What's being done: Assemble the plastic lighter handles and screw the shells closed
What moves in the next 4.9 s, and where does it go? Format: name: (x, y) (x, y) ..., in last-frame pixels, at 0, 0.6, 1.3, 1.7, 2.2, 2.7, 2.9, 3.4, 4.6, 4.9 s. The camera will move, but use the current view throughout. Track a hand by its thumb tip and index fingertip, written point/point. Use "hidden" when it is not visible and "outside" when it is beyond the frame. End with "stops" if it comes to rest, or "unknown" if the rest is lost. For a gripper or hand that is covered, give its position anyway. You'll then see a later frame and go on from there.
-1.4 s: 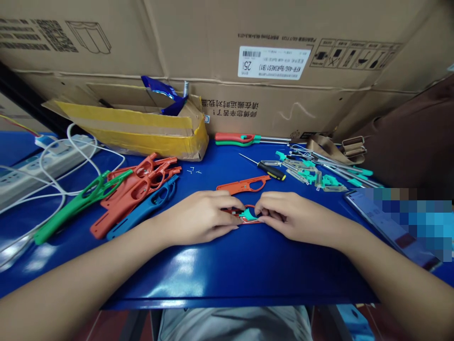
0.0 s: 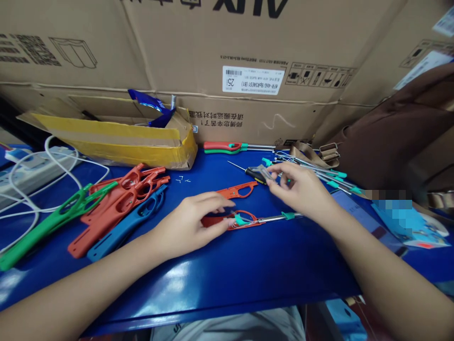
clear lighter fuel tank: (267, 174) (230, 205) (226, 205) (221, 210) stops
left hand: (232, 222)/(237, 209) (228, 206)/(234, 205) (232, 206)/(231, 212) (232, 216)/(234, 208) stops
right hand: (269, 182)/(264, 174) (242, 215)/(238, 197) (241, 217)/(240, 216) (240, 212)/(245, 219) (242, 211)/(248, 217) stops

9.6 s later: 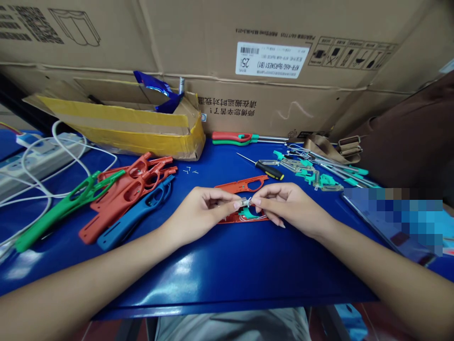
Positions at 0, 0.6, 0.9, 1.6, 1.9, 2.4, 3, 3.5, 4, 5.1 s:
clear lighter fuel tank: (238, 203) (239, 204) (238, 202) (239, 205) (239, 205) (239, 204) (235, 208) (233, 217) stops
left hand: (246, 206)/(247, 203) (247, 207)/(248, 204) (245, 205)/(245, 204) (245, 208)/(246, 206) (246, 209)/(246, 207) (245, 206)/(247, 204) (243, 209)/(242, 210) (238, 222)/(240, 218) (234, 219)/(238, 218) (236, 220)/(246, 217)
right hand: (250, 199)/(252, 207) (248, 201)/(250, 208) (250, 201)/(251, 205) (248, 203)/(251, 208) (248, 202)/(251, 207) (250, 202)/(252, 206) (254, 216)/(246, 202) (259, 220)/(249, 211) (259, 220)/(250, 210) (259, 213)/(248, 207)

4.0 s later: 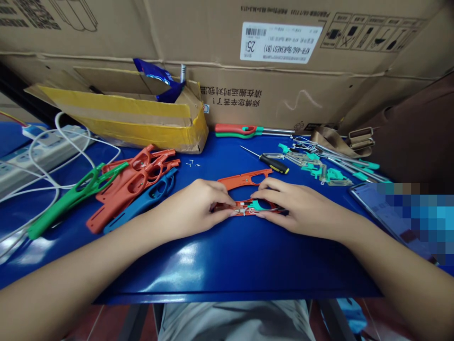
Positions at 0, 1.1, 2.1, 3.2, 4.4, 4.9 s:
left hand: (236, 212)/(241, 211) (239, 213)/(249, 211) (234, 214)/(249, 209) (219, 209)/(229, 209) (228, 210)/(234, 206) (229, 211)/(233, 205)
right hand: (262, 214)/(253, 204) (262, 207)/(251, 201) (268, 205)/(256, 201) (273, 194)/(259, 192) (257, 211)/(246, 200) (257, 210)/(245, 197)

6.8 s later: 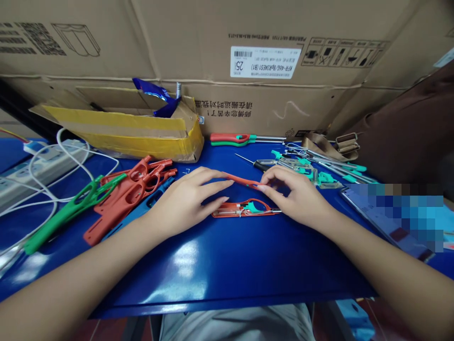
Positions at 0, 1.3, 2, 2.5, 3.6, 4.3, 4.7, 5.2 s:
red lighter shell with teal trigger and metal nozzle: (244, 209) (243, 214) (243, 209) (241, 200) (243, 212) (240, 203) (243, 198) (245, 200)
red lighter cover shell: (240, 180) (240, 208) (241, 205) (240, 197) (241, 208) (238, 204) (241, 202) (242, 203)
left hand: (225, 197)/(234, 186) (226, 217)/(232, 207) (231, 213)/(235, 206) (226, 203)/(231, 196) (241, 223)/(248, 210) (234, 217)/(237, 210) (233, 206)/(226, 212) (224, 209)/(228, 196)
right hand: (260, 186)/(263, 189) (253, 218)/(249, 205) (253, 211)/(247, 206) (262, 205)/(258, 203) (258, 216)/(247, 211) (263, 208)/(260, 209) (267, 206)/(275, 211) (273, 200)/(271, 201)

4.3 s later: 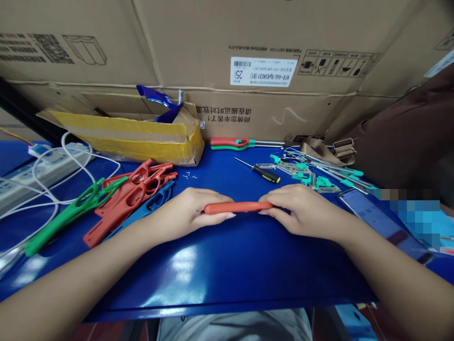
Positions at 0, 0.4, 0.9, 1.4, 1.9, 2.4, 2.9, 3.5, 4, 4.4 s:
red lighter shell with teal trigger and metal nozzle: (240, 207) (243, 201) (244, 203) (244, 205) (245, 208) (239, 211) (241, 211) (251, 209) stops
red lighter cover shell: (238, 207) (241, 205) (242, 206) (242, 208) (243, 211) (236, 214) (239, 214) (249, 211) stops
black and yellow screwdriver: (264, 173) (264, 173) (264, 173) (265, 172) (261, 171) (237, 189) (237, 182) (274, 167) (272, 172) (287, 164)
small silver screw: hidden hidden hidden hidden hidden hidden (197, 171) (222, 177) (226, 186) (240, 189)
left hand: (233, 220)/(236, 213) (232, 209)/(226, 215) (223, 212)/(228, 199) (225, 215)/(229, 203) (226, 214)/(232, 205) (228, 216)/(229, 212) (230, 217)/(232, 212) (228, 184)/(235, 188) (228, 185)/(229, 184) (230, 192)/(230, 191)
right hand: (262, 211)/(259, 213) (266, 209)/(274, 214) (272, 203)/(270, 205) (270, 182)/(271, 171) (265, 176)/(264, 172) (241, 193)/(236, 187) (246, 187)/(242, 181) (287, 159)/(294, 171) (284, 163)/(289, 173) (302, 149)/(300, 165)

